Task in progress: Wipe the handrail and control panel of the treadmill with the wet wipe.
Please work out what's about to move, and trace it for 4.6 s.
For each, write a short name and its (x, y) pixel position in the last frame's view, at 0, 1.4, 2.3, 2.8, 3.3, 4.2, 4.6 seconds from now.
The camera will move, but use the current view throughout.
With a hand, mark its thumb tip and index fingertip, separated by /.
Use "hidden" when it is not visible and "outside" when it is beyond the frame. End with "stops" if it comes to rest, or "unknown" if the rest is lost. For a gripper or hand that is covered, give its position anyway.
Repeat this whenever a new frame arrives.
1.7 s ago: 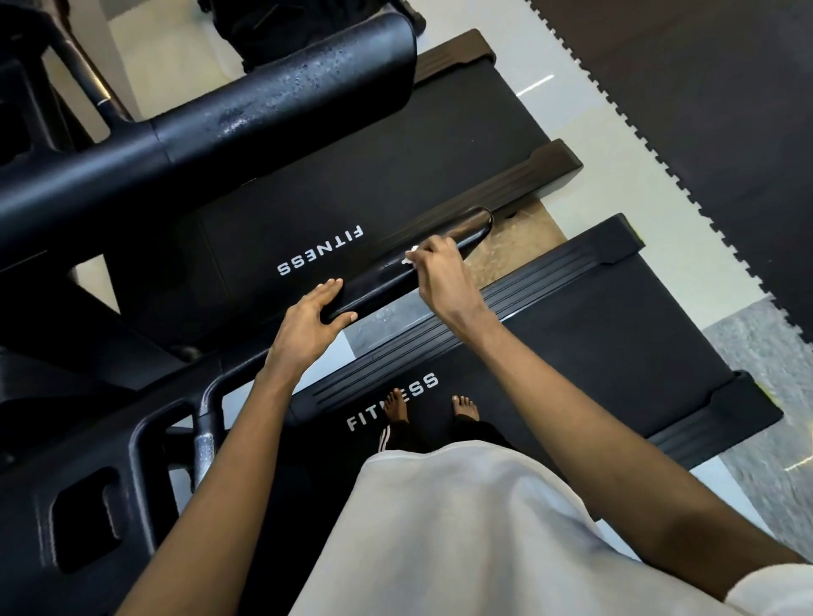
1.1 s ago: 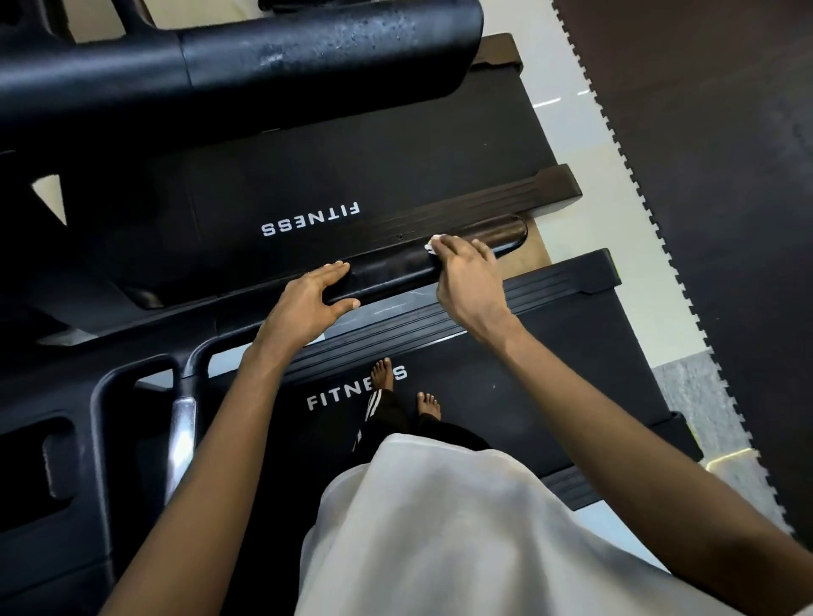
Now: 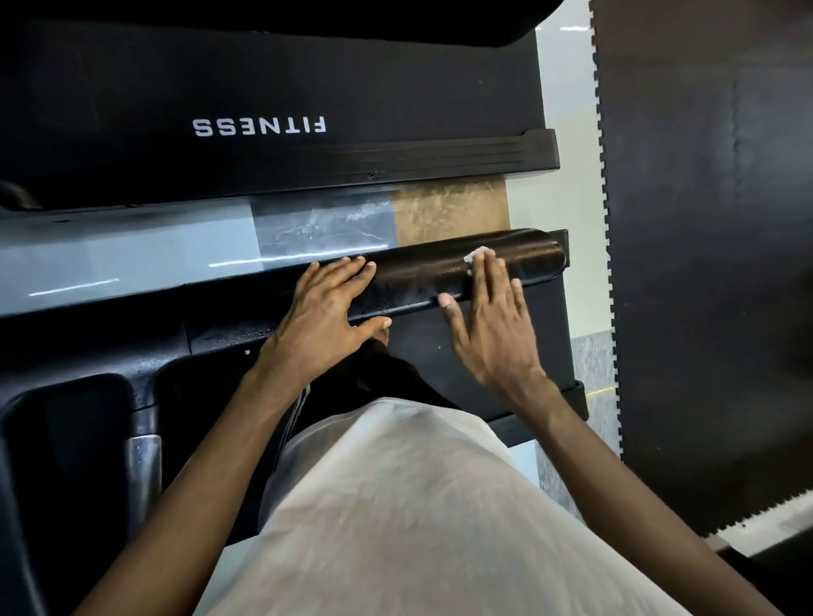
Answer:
white wet wipe: (478, 255) hidden (381, 272) (444, 264) (466, 273) (384, 309) (386, 311)
left hand: (385, 321)/(369, 261) (363, 324)/(322, 263) (319, 336)/(300, 276) (323, 336)/(302, 272) (332, 338)/(319, 279) (339, 348)/(323, 284) (338, 347)/(323, 286)
right hand: (452, 292)/(491, 253) (416, 229)/(427, 248) (367, 330)/(389, 276) (431, 302)/(461, 258) (468, 299)/(466, 268) (382, 314)/(392, 312) (390, 314)/(396, 313)

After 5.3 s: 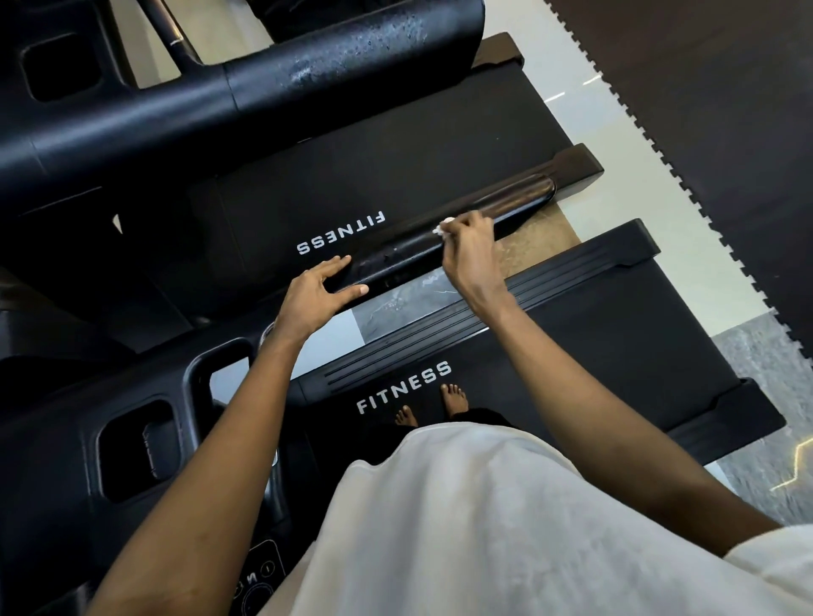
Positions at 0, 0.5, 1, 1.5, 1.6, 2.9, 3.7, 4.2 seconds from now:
white wet wipe: (443, 227) (382, 249) (401, 282) (359, 304) (374, 299) (350, 257) (330, 260) (318, 262)
left hand: (367, 288)/(349, 255) (329, 309)/(314, 274) (329, 307)/(314, 273) (328, 308)/(312, 273) (323, 313)/(310, 276) (319, 307)/(295, 280) (319, 304)/(295, 281) (316, 310)/(282, 293)
right hand: (452, 231)/(446, 229) (388, 254)/(381, 254) (399, 283)/(404, 280) (363, 305)/(367, 299) (376, 302)/(375, 294) (337, 286)/(346, 258) (359, 247)/(383, 244) (325, 265)/(322, 263)

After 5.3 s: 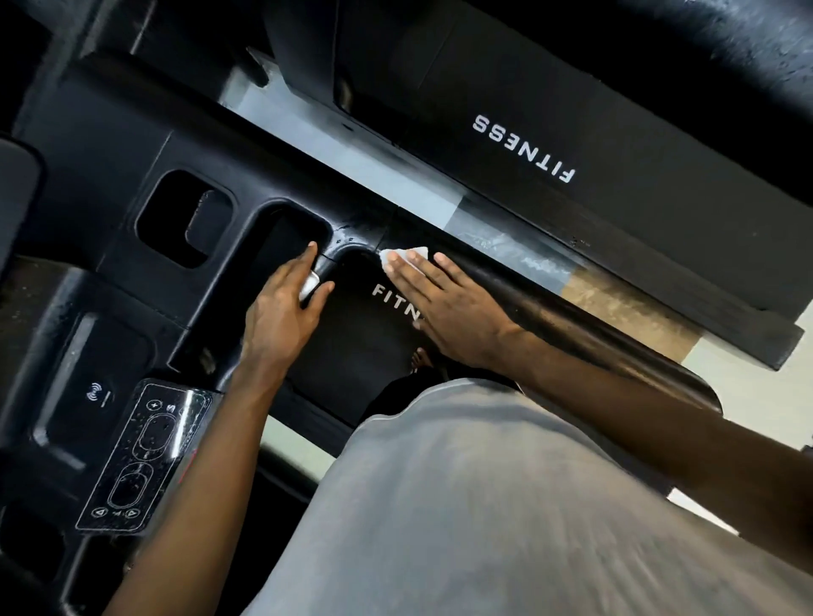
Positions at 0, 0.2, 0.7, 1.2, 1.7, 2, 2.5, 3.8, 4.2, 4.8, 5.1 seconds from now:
white wet wipe: (401, 258) (414, 269) (438, 294) (397, 274) (385, 270) (379, 254) (354, 231) hidden (350, 226) (305, 190) (305, 197)
left hand: (326, 286)/(307, 245) (318, 291)/(302, 251) (314, 293)/(297, 254) (313, 296)/(295, 258) (313, 295)/(295, 255) (317, 293)/(295, 257) (326, 275)/(300, 243) (329, 276)/(306, 249) (325, 278)/(301, 248) (283, 262)/(266, 247) (243, 238)/(212, 216)
right hand: (423, 319)/(400, 265) (431, 317)/(401, 272) (467, 331)/(435, 303) (437, 298)/(395, 278) (412, 306)/(381, 274) (394, 286)/(386, 243) (365, 263)/(358, 222) (408, 213)/(402, 229) (368, 267)/(348, 225) (322, 224)/(297, 182) (326, 232)/(299, 184)

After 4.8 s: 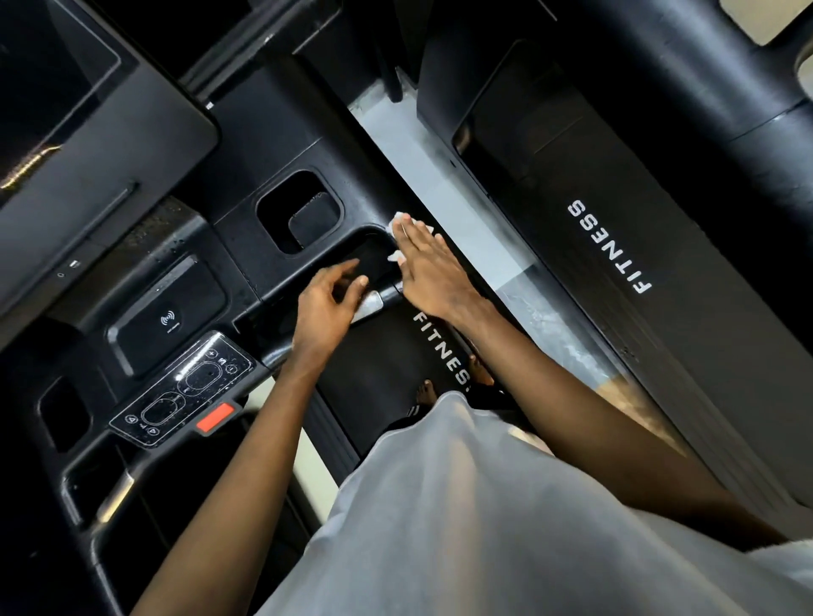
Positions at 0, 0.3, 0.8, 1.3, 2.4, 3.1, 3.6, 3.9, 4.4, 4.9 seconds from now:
white wet wipe: (404, 229) (402, 234) (389, 202) (362, 211) (318, 234) (242, 249) (216, 253) (257, 176) (324, 135) (250, 169)
left hand: (360, 280)/(352, 260) (337, 246)/(321, 218) (335, 245)/(329, 220) (318, 257)/(306, 233) (268, 281)/(221, 238) (204, 289)/(198, 275) (191, 292)/(194, 275) (250, 259)/(220, 233) (269, 246)/(225, 211) (272, 244)/(227, 207)
right hand: (405, 261)/(400, 219) (406, 269)/(402, 223) (388, 230)/(388, 193) (362, 245)/(359, 209) (321, 243)/(314, 236) (274, 275)/(241, 247) (247, 275)/(215, 251) (282, 210)/(254, 173) (326, 153)/(326, 120) (266, 196)/(244, 169)

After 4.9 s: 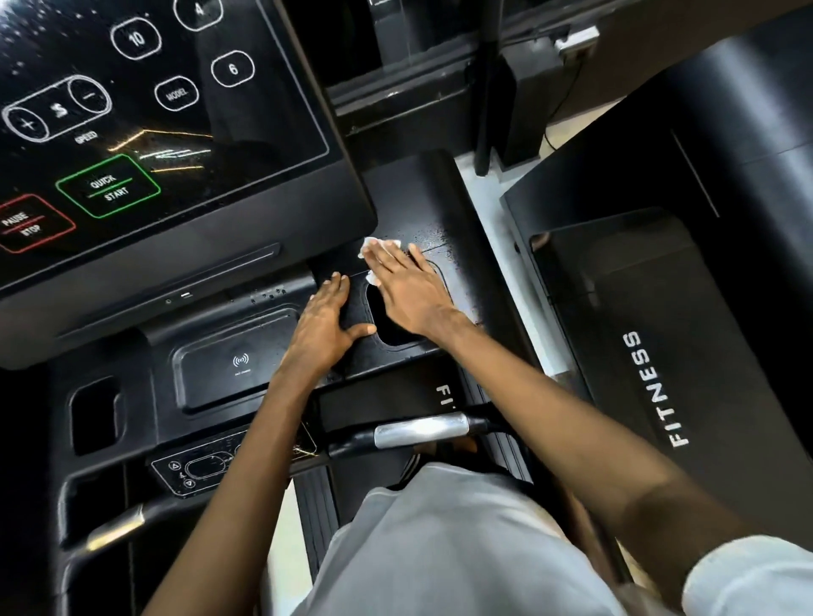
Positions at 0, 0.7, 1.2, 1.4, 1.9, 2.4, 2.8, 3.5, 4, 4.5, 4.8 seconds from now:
white wet wipe: (377, 250) (429, 313) (419, 306) (415, 304) (407, 297) (411, 321) (405, 352) (484, 358) (471, 429) (415, 451) (477, 439)
left hand: (373, 327)/(340, 275) (364, 352)/(346, 305) (364, 355)/(342, 307) (366, 357)/(344, 308) (365, 358)/(345, 306) (363, 361)/(345, 310) (366, 382)/(357, 339) (400, 437)/(401, 404) (374, 454)/(371, 420) (364, 463)/(360, 424) (362, 462)/(360, 421)
right hand: (383, 280)/(371, 247) (448, 312)/(438, 308) (392, 326)/(396, 322) (416, 341)/(426, 351) (427, 310)/(421, 304) (421, 322)/(419, 325) (404, 360)/(397, 353) (493, 372)/(483, 364) (468, 436)/(467, 422) (406, 452)/(409, 432) (476, 450)/(477, 438)

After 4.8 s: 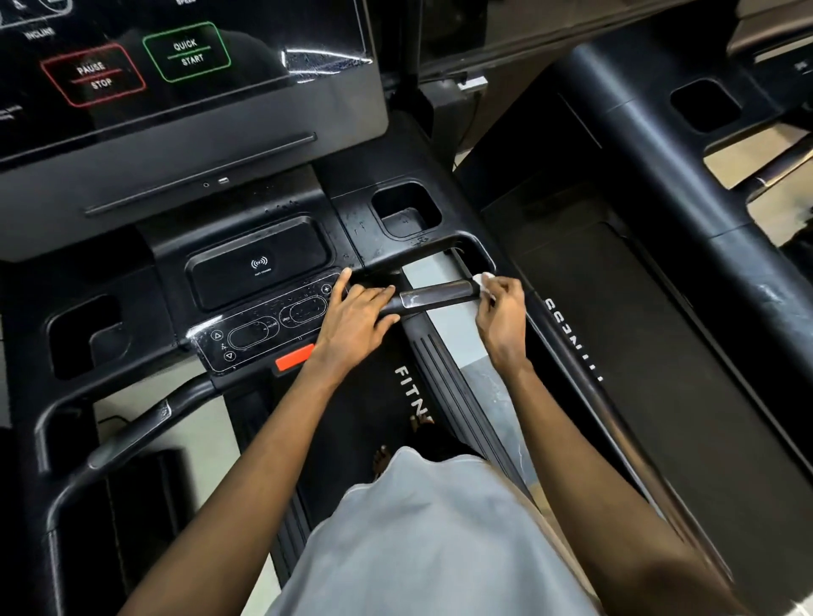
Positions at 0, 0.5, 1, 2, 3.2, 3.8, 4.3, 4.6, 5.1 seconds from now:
white wet wipe: (484, 282) (407, 299) (459, 290) (469, 306) (361, 317) (317, 311) (294, 301) (282, 304) (243, 342)
left hand: (395, 316)/(387, 287) (380, 319)/(369, 292) (376, 320)/(367, 290) (362, 328)/(365, 286) (330, 340)/(300, 276) (275, 356)/(229, 301) (254, 373)/(182, 318) (247, 389)/(205, 346) (227, 394)/(205, 369)
right hand: (485, 288)/(484, 284) (419, 308)/(407, 295) (460, 293)/(457, 282) (464, 311)/(468, 304) (362, 319)/(363, 319) (324, 319)/(321, 303) (284, 343)/(297, 297) (272, 353)/(286, 303) (252, 386)/(256, 336)

